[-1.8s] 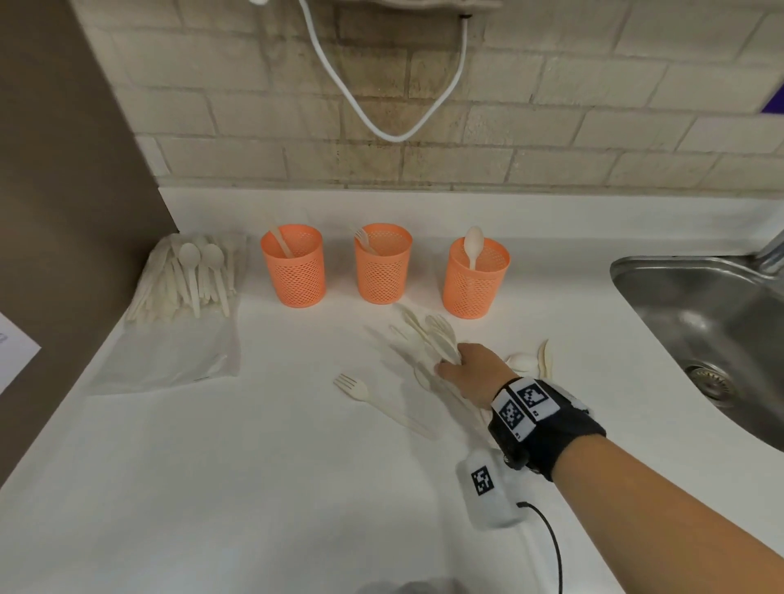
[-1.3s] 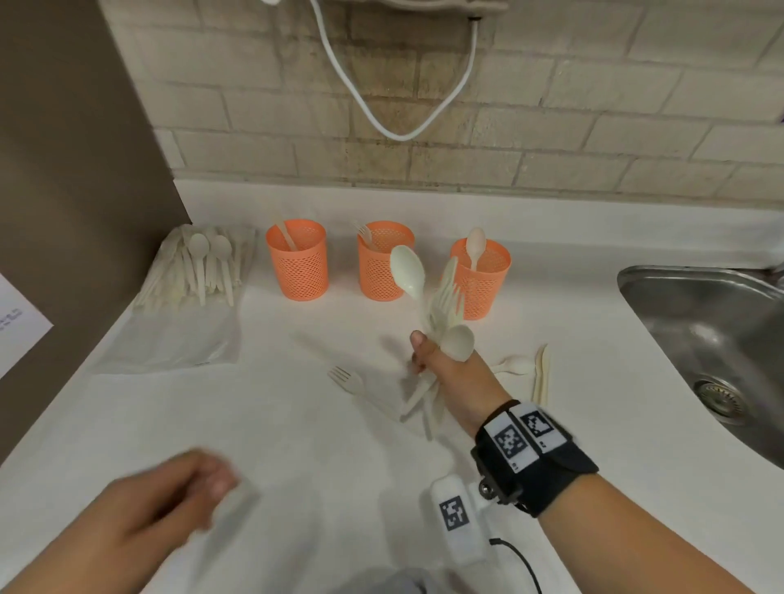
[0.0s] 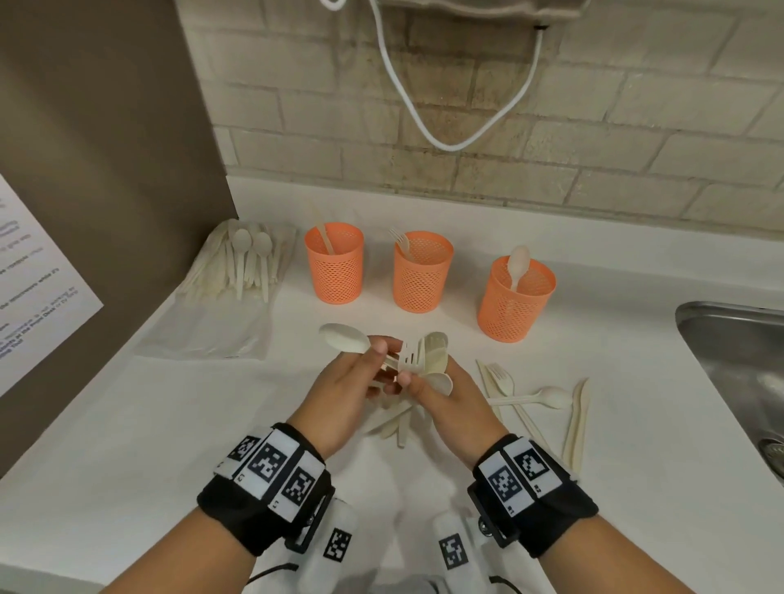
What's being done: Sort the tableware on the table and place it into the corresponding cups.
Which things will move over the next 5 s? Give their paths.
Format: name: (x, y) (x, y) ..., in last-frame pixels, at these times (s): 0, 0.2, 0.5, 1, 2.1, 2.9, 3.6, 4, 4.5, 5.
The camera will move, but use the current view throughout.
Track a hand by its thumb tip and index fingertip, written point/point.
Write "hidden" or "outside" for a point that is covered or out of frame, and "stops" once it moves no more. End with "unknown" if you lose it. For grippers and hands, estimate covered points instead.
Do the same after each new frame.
bunch of white plastic cutlery: (416, 374) (414, 369) (431, 355) (394, 364) (384, 367) (384, 351) (381, 349) (376, 347) (297, 317) (226, 308)
white plastic knives: hidden hidden hidden hidden hidden hidden (422, 387) (446, 325) (382, 272) (344, 216)
left hand: (380, 336)/(406, 345) (360, 337)/(389, 351) (348, 339)/(371, 351) (402, 389)/(429, 373) (391, 371)/(415, 378) (394, 356)/(400, 340) (389, 355)/(397, 340) (383, 362)/(395, 359) (309, 335)/(316, 323) (231, 330)/(242, 338)
right hand: (402, 370)/(393, 352) (393, 372)/(391, 354) (414, 346)/(409, 357) (380, 346)/(372, 341) (413, 333)/(417, 359) (393, 360)/(395, 362) (389, 340)/(390, 344) (442, 294)/(441, 305) (361, 269)/(362, 284) (325, 213)/(351, 205)

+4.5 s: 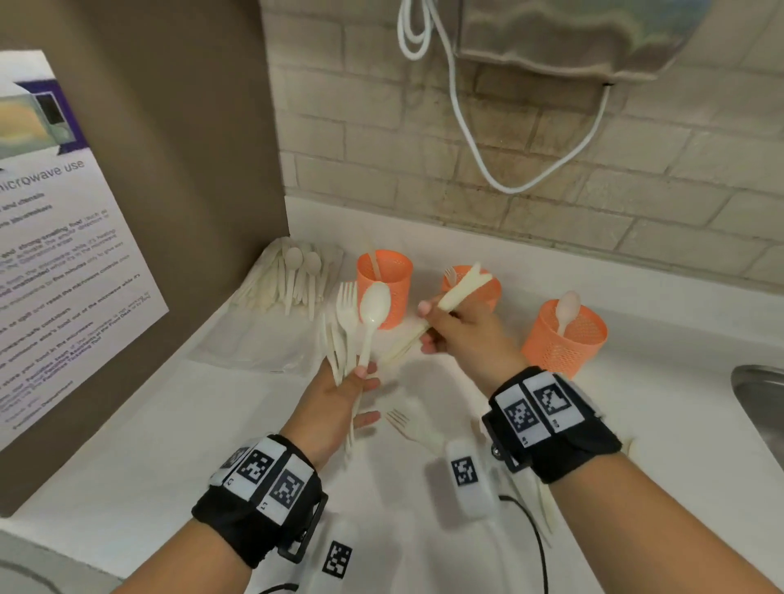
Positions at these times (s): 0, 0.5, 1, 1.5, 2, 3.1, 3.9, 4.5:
bunch of white plastic cutlery: (352, 343) (283, 327) (292, 326) (315, 344) (316, 343) (312, 342) (323, 343) (325, 339)
white plastic knives: (441, 309) (404, 249) (399, 262) stops
white plastic forks: hidden hidden (323, 303) (354, 320) (350, 326) (375, 322) (406, 332) (499, 247)
left hand: (361, 362)/(368, 350) (286, 349)/(295, 357) (295, 331)/(316, 344) (320, 347)/(340, 350) (327, 356)/(343, 354) (327, 358)/(340, 361) (333, 348)/(349, 351) (336, 355)/(348, 367)
right hand: (420, 304)/(421, 319) (382, 242)/(406, 236) (316, 318)/(330, 315) (337, 333)/(346, 338) (324, 327)/(334, 329) (322, 331)/(335, 327) (391, 295)/(383, 327) (483, 226)/(479, 223)

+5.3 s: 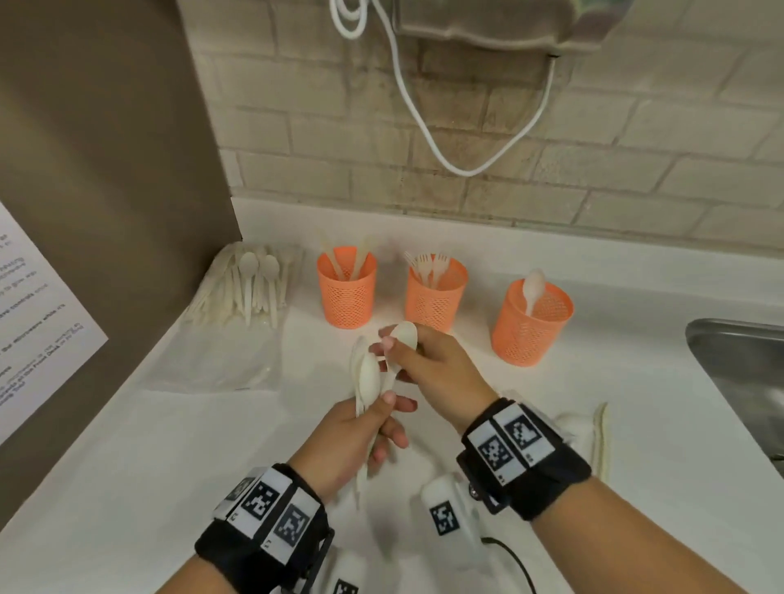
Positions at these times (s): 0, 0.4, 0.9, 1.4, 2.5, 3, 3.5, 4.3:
bunch of white plastic cutlery: (377, 374) (427, 381) (453, 410) (473, 409) hidden (538, 291) stops
left hand: (391, 387)/(414, 404) (427, 420)/(438, 429) (462, 404)/(483, 416) (508, 442)/(490, 466) unknown
right hand: (386, 336)/(378, 337) (402, 388)/(420, 353) (457, 371)/(456, 365) (458, 381)/(439, 368) unknown

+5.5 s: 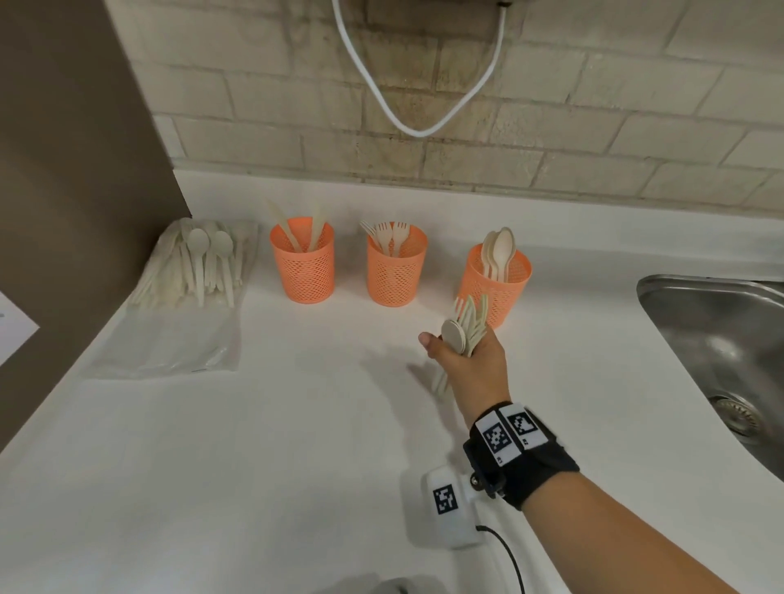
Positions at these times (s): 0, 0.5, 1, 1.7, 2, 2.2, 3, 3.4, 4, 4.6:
handful of white plastic cutlery: hidden hidden hidden (441, 337) (437, 341) (437, 341) (408, 342) stops
cream plastic knives: hidden hidden hidden hidden hidden (444, 307) (481, 313) (452, 327) (466, 316) (452, 329)

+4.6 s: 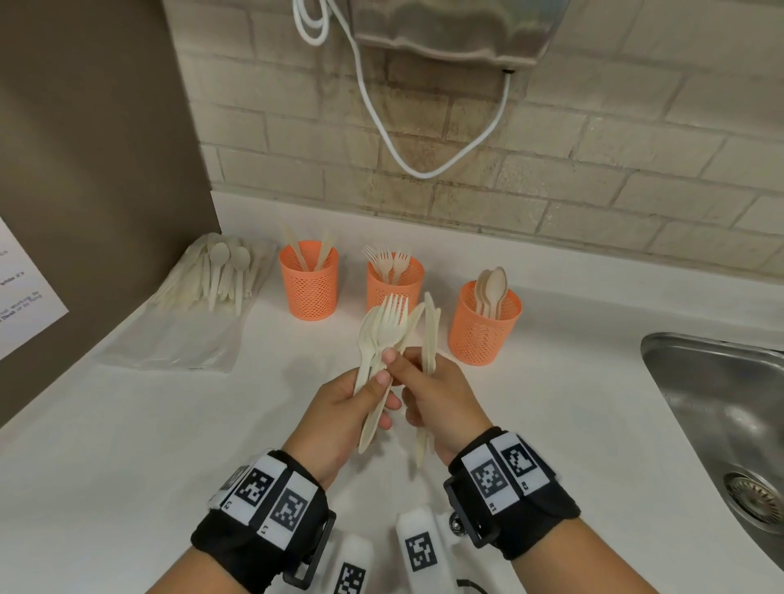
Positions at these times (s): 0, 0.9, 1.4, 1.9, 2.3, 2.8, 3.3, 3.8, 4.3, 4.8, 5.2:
handful of white plastic cutlery: (380, 358) (286, 333) (191, 322) (183, 318) (200, 326) (214, 332) (206, 331) (236, 324) (260, 336) (365, 344) (423, 347)
cream plastic knives: (429, 355) (401, 273) (325, 230) (325, 251) stops
white plastic forks: hidden hidden hidden hidden (260, 317) (278, 325) (282, 337) (403, 244) (397, 264) stops
left hand: (384, 369)/(400, 379) (292, 356)/(308, 366) (195, 349)/(211, 351) (176, 339)/(203, 334) (198, 342)/(220, 347) (208, 349)/(220, 361) (208, 353)/(221, 357) (236, 342)/(257, 344) (258, 357)/(277, 363) (349, 373)/(371, 386) (386, 384)/(400, 407)
right hand: (385, 352)/(389, 369) (383, 247)/(365, 278) (292, 231)/(306, 247) (245, 269)/(259, 268) (219, 314)/(210, 321) (235, 328)/(216, 338) (218, 330)/(217, 347) (370, 241)/(368, 243) (384, 238)/(427, 223) (350, 343)/(347, 360) (390, 360)/(389, 368)

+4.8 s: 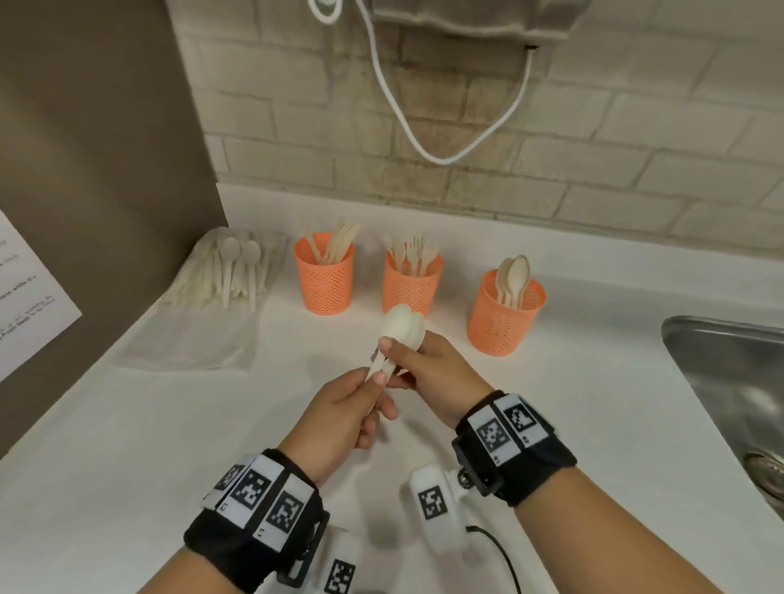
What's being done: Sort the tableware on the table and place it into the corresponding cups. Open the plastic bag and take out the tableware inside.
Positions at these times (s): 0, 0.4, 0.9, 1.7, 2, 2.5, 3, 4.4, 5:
handful of white plastic cutlery: (394, 340) (454, 342) (487, 314) (524, 283) stops
clear plastic bag of cutlery: (208, 298) (208, 298) (208, 298) (208, 298) (208, 298) hidden hidden (219, 388) (234, 373)
left hand: (379, 371)/(401, 383) (417, 380)/(432, 403) unknown
right hand: (379, 340)/(376, 357) (421, 356)/(421, 365) unknown

